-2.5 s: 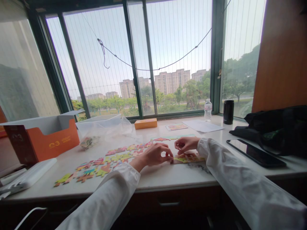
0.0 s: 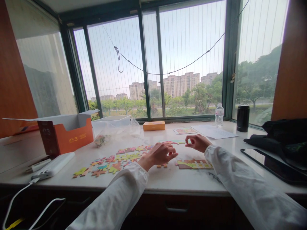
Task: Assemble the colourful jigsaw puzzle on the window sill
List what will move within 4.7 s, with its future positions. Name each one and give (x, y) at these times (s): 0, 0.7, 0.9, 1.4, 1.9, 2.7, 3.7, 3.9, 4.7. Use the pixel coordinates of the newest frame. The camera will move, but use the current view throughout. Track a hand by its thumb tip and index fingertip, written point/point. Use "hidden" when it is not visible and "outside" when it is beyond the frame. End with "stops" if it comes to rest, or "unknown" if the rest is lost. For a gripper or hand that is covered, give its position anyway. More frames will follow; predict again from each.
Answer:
left hand: (177, 155)/(173, 157) (177, 154)/(173, 156) (176, 154)/(173, 156) (176, 154)/(172, 157) (176, 154)/(172, 157) (176, 154)/(172, 157) (144, 136)/(143, 138) (126, 143)/(127, 141) (122, 145)/(123, 139)
right hand: (185, 147)/(188, 145) (185, 147)/(187, 145) (185, 147)/(187, 145) (186, 147)/(187, 145) (186, 146)/(187, 145) (186, 147)/(188, 145) (186, 148)/(188, 146) (187, 148)/(188, 147) (177, 148)/(179, 147)

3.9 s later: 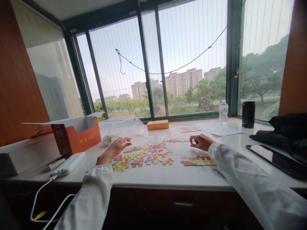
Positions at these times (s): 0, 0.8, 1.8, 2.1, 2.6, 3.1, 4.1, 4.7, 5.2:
pink and red jigsaw piece: hidden (129, 143) (175, 155) (172, 156) (168, 148) (163, 144) (159, 145) (165, 153) (161, 150)
left hand: (133, 142)/(133, 140) (129, 144)/(129, 138) (178, 158)/(182, 147) (172, 159)/(177, 146) (169, 151)/(171, 141) (166, 147)/(166, 138) (163, 145)/(160, 137) (165, 151)/(169, 145) (163, 152)/(167, 144)
right hand: (191, 146)/(192, 145) (181, 145)/(184, 145) (187, 148)/(188, 146) (187, 148)/(189, 146) (189, 146)/(191, 145) stops

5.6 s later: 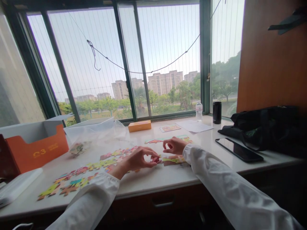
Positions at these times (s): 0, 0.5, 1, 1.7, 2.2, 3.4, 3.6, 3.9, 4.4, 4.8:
dark pink corner jigsaw piece: hidden hidden hidden hidden hidden (106, 152) (108, 145) (129, 140) (143, 164) (147, 162)
left hand: (157, 166)/(160, 159) (159, 169)/(162, 164) (159, 168)/(162, 166) (159, 166)/(161, 166) (146, 149)/(147, 148) (105, 156)/(106, 148) (109, 149)/(108, 141) (129, 145)/(133, 137) (137, 171)/(148, 167) (143, 169)/(151, 159)
right hand: (164, 153)/(165, 150) (163, 158)/(164, 155) (163, 159)/(165, 156) (164, 149)/(167, 149) (166, 147)/(169, 148) (166, 148)/(170, 150) (166, 147)/(170, 149) (165, 147)/(169, 149) (164, 149)/(168, 150) (161, 152)/(165, 152)

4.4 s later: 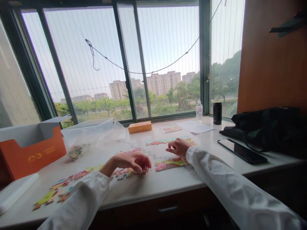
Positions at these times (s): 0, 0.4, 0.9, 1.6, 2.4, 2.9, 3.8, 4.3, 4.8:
dark pink corner jigsaw piece: (146, 167) (150, 165) (152, 168) (155, 168) (150, 169) stops
yellow-green jigsaw piece: hidden hidden hidden hidden (116, 157) (116, 157) (151, 156) (152, 161) (153, 162)
left hand: (141, 175)/(152, 170) (147, 172)/(154, 162) (151, 174)/(155, 167) (152, 175)/(157, 169) (117, 161)/(119, 154) (116, 163)/(118, 153) (150, 160)/(152, 155) (151, 164)/(153, 159) (152, 162)/(153, 159)
right hand: (166, 150)/(170, 152) (164, 154)/(168, 154) (164, 167)/(168, 161) (165, 163)/(169, 160) (166, 154)/(171, 155) (165, 151)/(170, 153) (154, 152)/(159, 153) (154, 160)/(158, 156) (154, 160)/(157, 157)

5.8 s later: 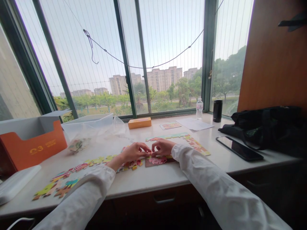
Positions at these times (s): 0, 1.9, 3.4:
left hand: (150, 155)/(151, 154) (122, 152)/(125, 146) (147, 151)/(152, 149)
right hand: (152, 157)/(153, 153) (152, 156)/(155, 153) (153, 149)/(156, 147)

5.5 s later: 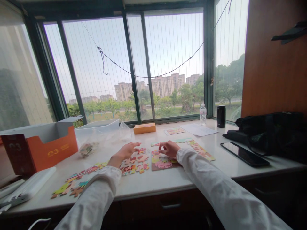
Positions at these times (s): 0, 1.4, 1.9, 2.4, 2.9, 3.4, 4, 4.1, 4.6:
red patterned jigsaw piece: (139, 149) (155, 148) stops
left hand: (139, 151)/(141, 146) (152, 150)/(157, 149) (146, 152)/(156, 149) (151, 148)/(153, 146) (152, 149)/(154, 146) (152, 149)/(155, 149) (156, 149)/(158, 147) stops

